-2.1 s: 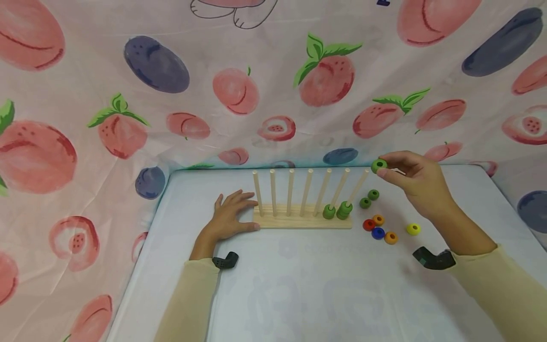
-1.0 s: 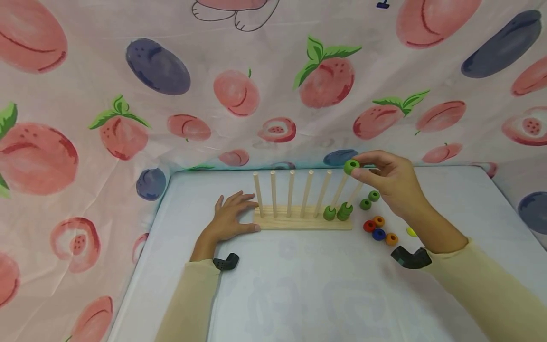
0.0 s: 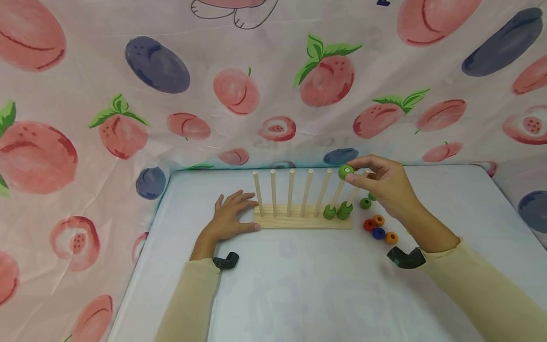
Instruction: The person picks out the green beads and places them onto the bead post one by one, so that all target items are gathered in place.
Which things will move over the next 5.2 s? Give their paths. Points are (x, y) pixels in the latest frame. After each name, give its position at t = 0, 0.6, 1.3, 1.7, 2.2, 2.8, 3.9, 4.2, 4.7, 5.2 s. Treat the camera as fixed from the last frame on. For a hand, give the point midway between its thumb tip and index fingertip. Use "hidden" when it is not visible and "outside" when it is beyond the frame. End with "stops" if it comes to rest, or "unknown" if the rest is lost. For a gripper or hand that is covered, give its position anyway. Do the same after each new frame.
green wooden bead: (346, 172) (346, 173) (331, 206) stops
green wooden bead: (372, 197) (372, 197) (372, 197) (372, 197) (372, 197) (372, 197) (372, 197) (374, 194) (374, 194) (375, 186)
right hand: (348, 172) (348, 173) (348, 173) (353, 171) (373, 164) (388, 167) (373, 192) (373, 194) (373, 193) (374, 186)

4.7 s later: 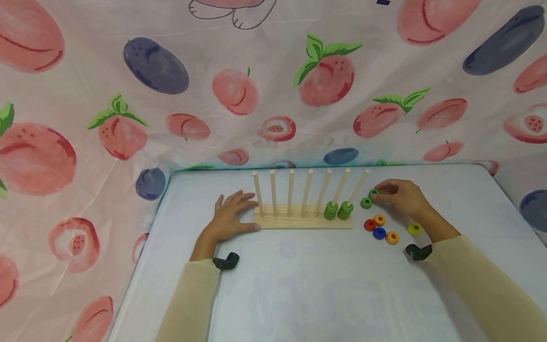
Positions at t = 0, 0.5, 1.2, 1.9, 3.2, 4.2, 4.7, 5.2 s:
green wooden bead: (374, 194) (375, 186) (378, 173) (378, 162) (367, 173) (367, 172) (349, 202) (349, 202)
right hand: (373, 193) (374, 186) (379, 172) (380, 161) (368, 172) (368, 173) (369, 172) (380, 171)

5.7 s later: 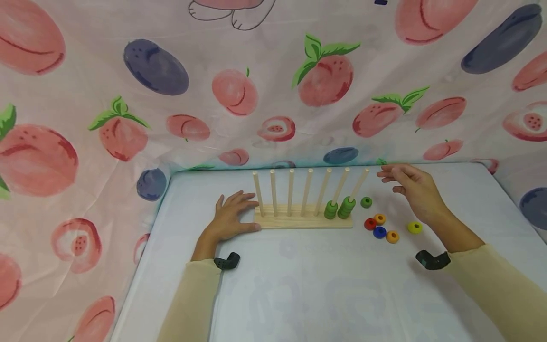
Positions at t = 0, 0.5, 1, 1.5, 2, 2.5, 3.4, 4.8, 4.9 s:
green wooden bead: (366, 202) (366, 202) (366, 202) (366, 201) (366, 201) (367, 191) (377, 164) (366, 170) (365, 171)
right hand: (385, 169) (376, 184) (367, 195) (365, 201) (366, 201) (367, 192) (378, 162) (364, 169) (364, 170)

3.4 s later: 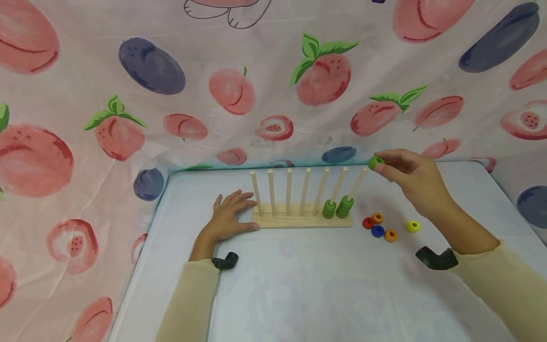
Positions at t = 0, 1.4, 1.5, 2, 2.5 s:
green wooden bead: (375, 163) (364, 169) (363, 170) (363, 172) (349, 197)
right hand: (376, 161) (362, 168) stops

